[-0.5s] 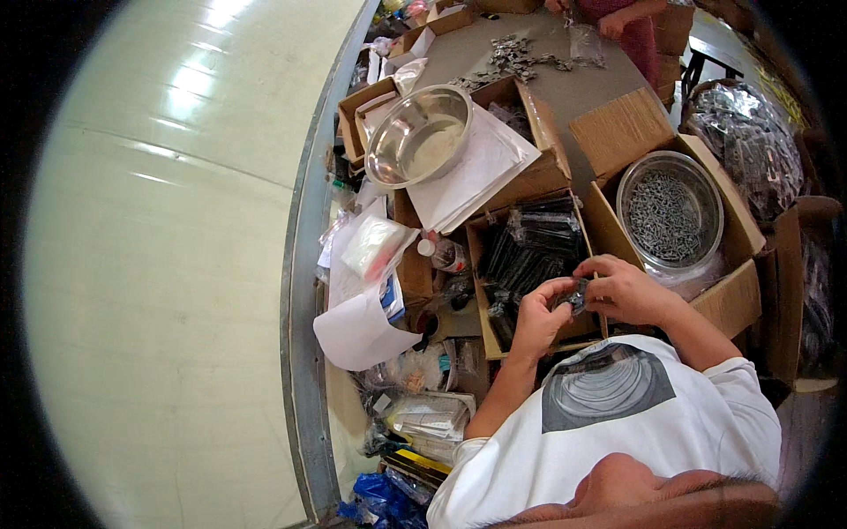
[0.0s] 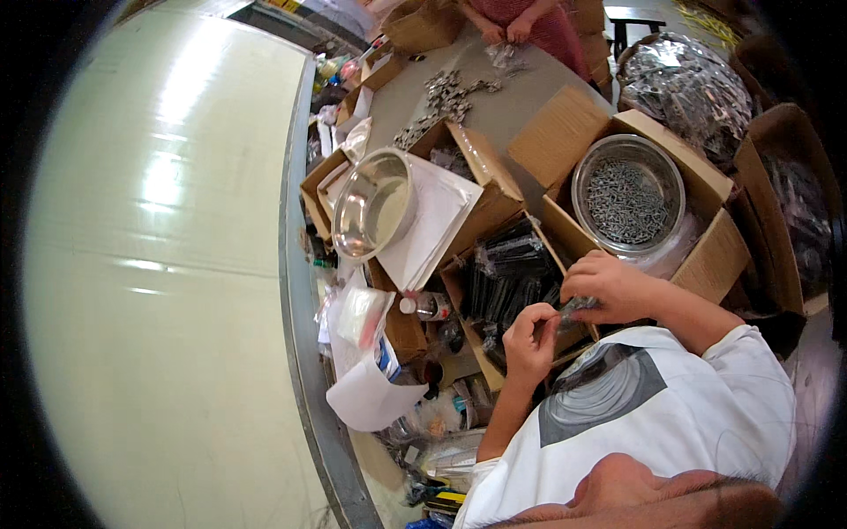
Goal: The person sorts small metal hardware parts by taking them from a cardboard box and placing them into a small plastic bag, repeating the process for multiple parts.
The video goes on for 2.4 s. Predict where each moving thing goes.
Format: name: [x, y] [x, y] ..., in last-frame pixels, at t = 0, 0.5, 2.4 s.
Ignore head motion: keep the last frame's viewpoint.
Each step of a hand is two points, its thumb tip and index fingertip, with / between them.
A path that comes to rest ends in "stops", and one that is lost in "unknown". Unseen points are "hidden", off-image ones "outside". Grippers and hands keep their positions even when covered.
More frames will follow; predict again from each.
small clear plastic bag: [572, 311] [591, 302] [646, 244]
left hand: [555, 316]/[550, 311] [550, 309]/[529, 305] [621, 268]/[607, 240]
right hand: [577, 314]/[574, 301] [627, 289]/[632, 282] [657, 224]/[658, 220]

